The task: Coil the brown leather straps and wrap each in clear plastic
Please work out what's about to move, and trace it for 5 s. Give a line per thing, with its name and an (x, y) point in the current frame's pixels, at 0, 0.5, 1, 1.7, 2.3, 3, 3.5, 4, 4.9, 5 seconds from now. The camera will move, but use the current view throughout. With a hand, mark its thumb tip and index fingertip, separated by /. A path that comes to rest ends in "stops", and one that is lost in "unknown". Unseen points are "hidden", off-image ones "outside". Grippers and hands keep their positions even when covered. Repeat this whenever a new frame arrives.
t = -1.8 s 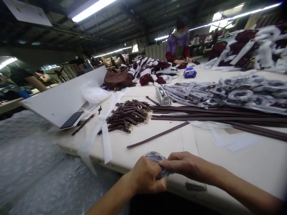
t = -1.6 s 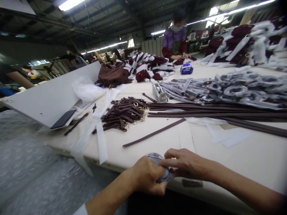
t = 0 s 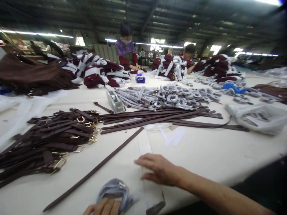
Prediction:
plastic-wrapped brown strap coil: (108, 193) (104, 187) (93, 199) (74, 203) (75, 202) (77, 199) (85, 201) (102, 193) (105, 187) (105, 187)
tan and white paper strip: (164, 135) (164, 135) (153, 134) (105, 212) (89, 211) (87, 210) outside outside (109, 198) (111, 197)
right hand: (144, 174)/(139, 161) (161, 139)/(162, 136) (159, 139)/(159, 135) (127, 195)/(142, 199) (116, 193)/(130, 195) (107, 192)/(125, 197) (114, 208)/(104, 207) (125, 202)/(108, 211) (118, 190)/(116, 193) (119, 190)/(117, 194)

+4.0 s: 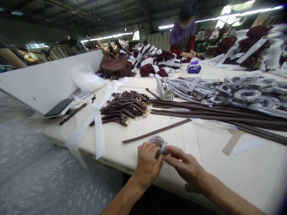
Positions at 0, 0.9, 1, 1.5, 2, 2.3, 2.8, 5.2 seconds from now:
plastic-wrapped brown strap coil: (157, 146) (156, 145) (157, 145) (156, 146) (156, 145) (156, 147) (156, 147) (137, 137)
tan and white paper strip: (162, 152) (166, 150) (167, 149) (165, 150) (167, 153) (164, 151) (163, 151) (139, 136)
left hand: (163, 156)/(163, 153) (164, 153)/(164, 151) (164, 154)/(164, 153) (161, 154)/(163, 153) (161, 155)/(165, 156) (163, 158)/(164, 159) (159, 156)/(158, 153) (141, 144)/(142, 141)
right hand: (174, 160)/(162, 157) (165, 153)/(164, 153) (166, 153)/(164, 154) (166, 153)/(165, 155) (168, 156)/(165, 157) (167, 157)/(165, 158) (165, 156)/(157, 150) (166, 98)/(167, 102)

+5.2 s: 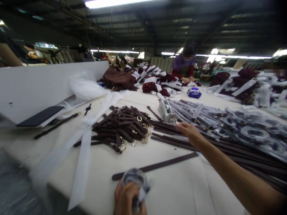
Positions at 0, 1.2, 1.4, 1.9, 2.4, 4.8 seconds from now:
plastic-wrapped brown strap coil: (135, 182) (144, 201) (143, 194) (142, 199) (146, 198) hidden
tan and white paper strip: (142, 193) (153, 214) (153, 208) (152, 213) (151, 212) hidden
left hand: (139, 196)/(142, 192) outside/(151, 213) (151, 214)/(153, 203) outside/(151, 207) outside/(153, 214) unknown
right hand: (174, 127)/(175, 131) outside outside outside outside unknown

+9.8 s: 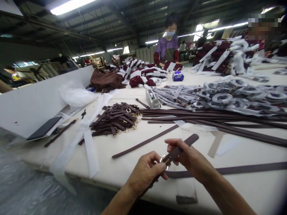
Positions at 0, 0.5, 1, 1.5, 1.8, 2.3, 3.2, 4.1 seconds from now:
long brown leather strap: (220, 171) (222, 169) (218, 169) (210, 167) (209, 162) (204, 165) (212, 172) (204, 174)
short brown strap with gold buckle: (158, 170) (157, 171) (156, 171) (149, 170) (133, 172) (138, 149) (141, 146) (137, 141)
left hand: (167, 164)/(164, 167) (164, 164)/(161, 167) (164, 167)/(160, 168) (161, 166)/(158, 169) (162, 160)/(162, 161) (161, 158)/(159, 152) (163, 157)/(163, 158) (158, 162)/(161, 163)
right hand: (178, 139)/(167, 143) (179, 144)/(173, 149) (178, 145)/(173, 151) (166, 167)/(160, 165) (171, 152)/(166, 156) (166, 156)/(161, 155) (167, 163)/(174, 170) (153, 153)/(152, 154)

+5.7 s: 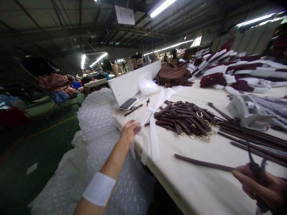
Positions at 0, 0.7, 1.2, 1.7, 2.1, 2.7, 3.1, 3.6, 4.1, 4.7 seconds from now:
long brown leather strap: (261, 197) outside hidden outside hidden outside outside outside hidden outside
short brown strap with gold buckle: (252, 162) (278, 161) outside (258, 155) (270, 161) (215, 214) (282, 159) outside (275, 206) outside
long clear plastic sleeve: (137, 128) (216, 149) (165, 169) (144, 155) outside (199, 195) outside outside outside outside
left hand: (139, 122)/(138, 121) (247, 166)/(225, 146) unknown
right hand: (232, 170)/(234, 174) (253, 188)/(240, 177) outside (274, 200)/(258, 200) outside/(276, 207) outside (260, 206)/(268, 207) outside outside outside

